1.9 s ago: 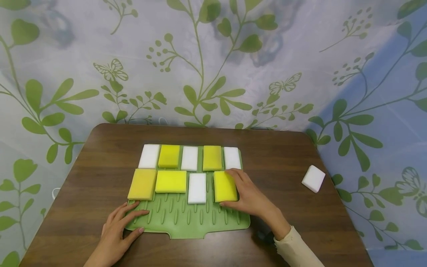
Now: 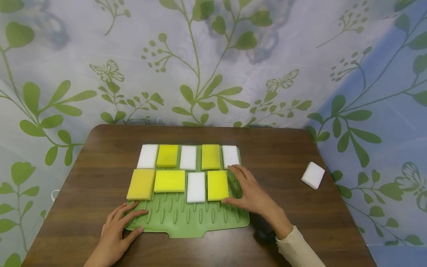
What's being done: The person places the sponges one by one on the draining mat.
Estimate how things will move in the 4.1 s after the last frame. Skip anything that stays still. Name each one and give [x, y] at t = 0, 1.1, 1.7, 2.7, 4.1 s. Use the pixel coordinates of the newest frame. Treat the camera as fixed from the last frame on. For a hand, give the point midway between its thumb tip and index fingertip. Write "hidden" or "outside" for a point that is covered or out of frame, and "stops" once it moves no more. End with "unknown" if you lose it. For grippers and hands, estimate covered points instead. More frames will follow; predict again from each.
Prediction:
white sponge: [313, 175] [313, 175] [310, 176] [311, 175] [273, 178]
right hand: [228, 185] [286, 177] [305, 174] [316, 175] [277, 180]

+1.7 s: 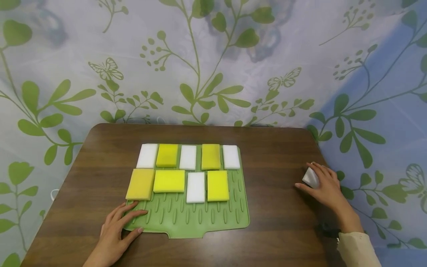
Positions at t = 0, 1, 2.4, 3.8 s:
white sponge: [312, 177] [312, 175] [273, 179] [238, 187]
right hand: [306, 175] [318, 175] [278, 180] [243, 189]

